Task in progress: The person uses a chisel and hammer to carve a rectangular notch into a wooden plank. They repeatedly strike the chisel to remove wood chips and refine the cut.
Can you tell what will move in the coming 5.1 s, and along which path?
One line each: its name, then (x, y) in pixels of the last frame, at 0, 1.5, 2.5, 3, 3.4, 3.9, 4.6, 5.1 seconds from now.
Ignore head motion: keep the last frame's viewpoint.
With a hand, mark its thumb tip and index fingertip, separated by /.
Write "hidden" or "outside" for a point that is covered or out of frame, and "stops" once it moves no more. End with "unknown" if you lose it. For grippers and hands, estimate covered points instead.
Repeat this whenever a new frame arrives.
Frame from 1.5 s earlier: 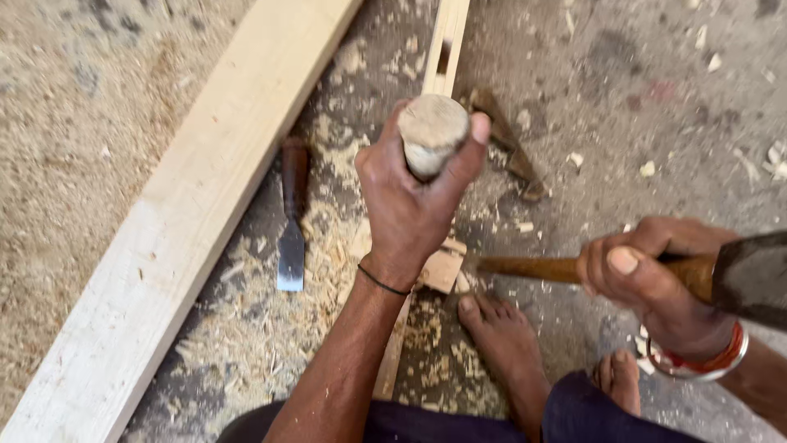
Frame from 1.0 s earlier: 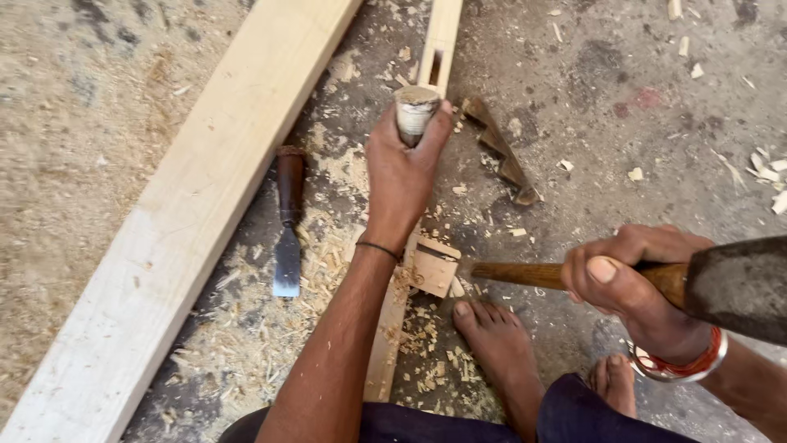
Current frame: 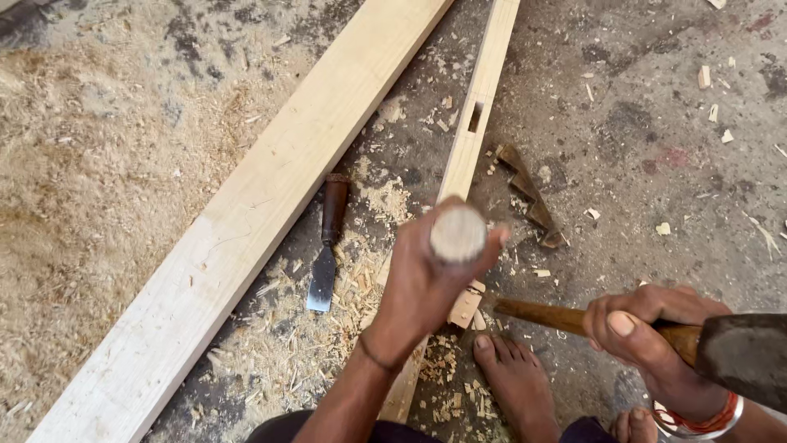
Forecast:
hammer with wooden handle: (686, 342) (707, 333) (681, 289) (616, 216) (686, 213) (591, 214) (706, 234) (567, 194)
narrow chisel with pale-topped handle: (455, 240) (487, 169) (463, 203) (465, 157) (472, 197) (475, 198) (475, 189) (465, 202)
left hand: (503, 241)/(488, 235) (516, 182)/(507, 165) (501, 208)/(488, 202) (500, 171)/(497, 167) (507, 205)/(496, 192) (509, 206)/(503, 192) (513, 197)/(497, 185) (504, 207)/(498, 198)
right hand: (623, 314)/(638, 349) (642, 310)/(654, 344) (670, 200)/(666, 228) (577, 234)/(599, 253) (629, 225)/(655, 261) (564, 228)/(557, 201) (648, 240)/(673, 273) (540, 226)/(554, 224)

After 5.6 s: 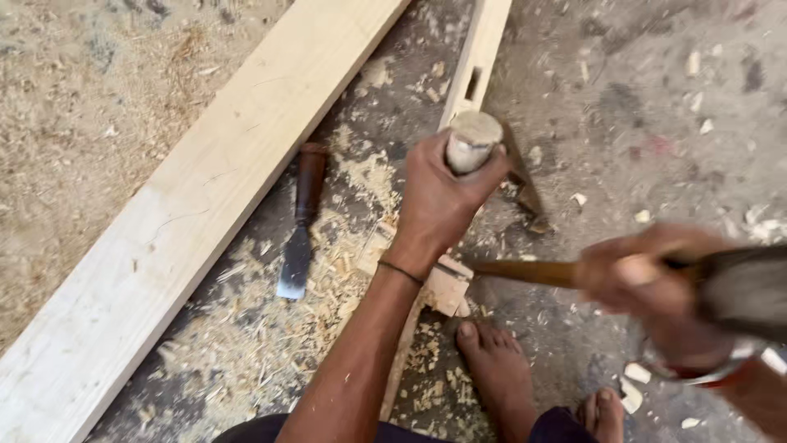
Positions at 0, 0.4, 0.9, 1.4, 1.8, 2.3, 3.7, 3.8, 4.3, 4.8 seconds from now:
hammer with wooden handle: (682, 281) (687, 277) (689, 277) (687, 281) (686, 285) (682, 291) (652, 308) (654, 305) (621, 280) (649, 291)
narrow chisel with pale-topped handle: (469, 146) (457, 117) (456, 136) (445, 95) (461, 124) (408, 70) (348, 193) stops
narrow wooden plank with rectangular notches: (454, 113) (454, 113) (454, 113) (454, 113) (454, 113) (454, 113) (454, 113) (464, 147) (475, 156) (459, 195)
left hand: (506, 165)/(496, 151) (490, 142)/(484, 132) (486, 146)/(471, 145) (459, 99)/(466, 125) (481, 138)/(473, 115) (429, 88)/(434, 107) (390, 252)/(370, 246) (414, 271)/(382, 251) (413, 245)/(389, 247) (417, 225)/(397, 220)
right hand: (643, 256)/(646, 291) (640, 253)/(641, 287) (636, 250)/(637, 287) (636, 253)/(634, 288) (632, 256)/(631, 292) (630, 261)/(630, 296) (601, 277)/(602, 311) (608, 275)/(608, 310) (564, 256)/(565, 281) (609, 268)/(608, 298)

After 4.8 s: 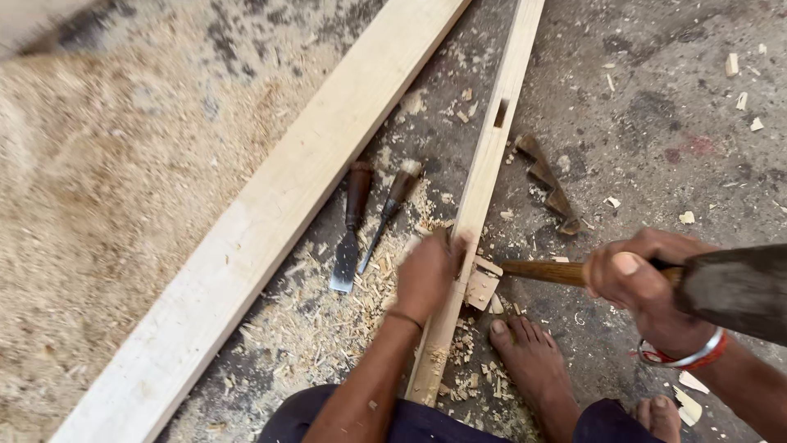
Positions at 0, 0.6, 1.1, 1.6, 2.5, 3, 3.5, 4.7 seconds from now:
hammer with wooden handle: (670, 279) (696, 278) (715, 280) (712, 287) (721, 291) (715, 292) (691, 287) outside
wide chisel with dark brown handle: (352, 228) (363, 185) (390, 174) (408, 212) (420, 210) (471, 227) (475, 233) (499, 236)
left hand: (457, 234)/(440, 232) (374, 206)/(353, 183) (451, 173)/(431, 145) (479, 183)/(470, 170) (485, 182)/(477, 199) (558, 226)/(533, 215) (545, 227)/(528, 223) (572, 256)/(556, 196)
right hand: (627, 258)/(632, 289) (650, 255)/(654, 287) (663, 253)/(663, 283) (658, 262)/(660, 288) (663, 266)/(667, 293) (657, 270)/(660, 295) (540, 293)/(536, 296) (515, 325)/(529, 318)

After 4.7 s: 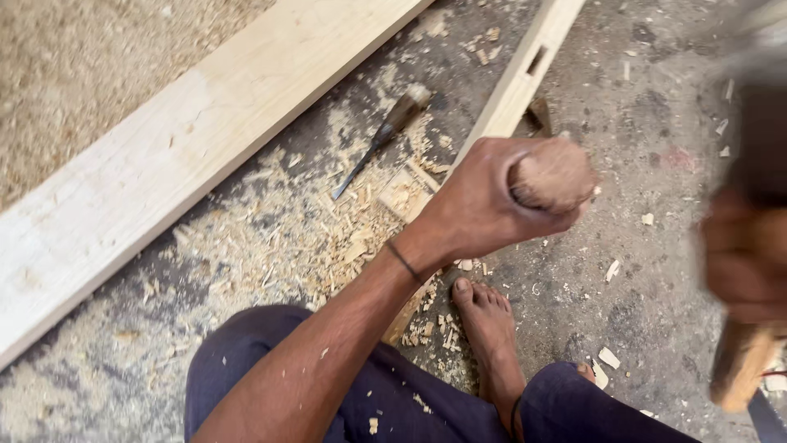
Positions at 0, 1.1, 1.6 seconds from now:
hammer with wooden handle: (756, 209) (657, 183) (671, 195)

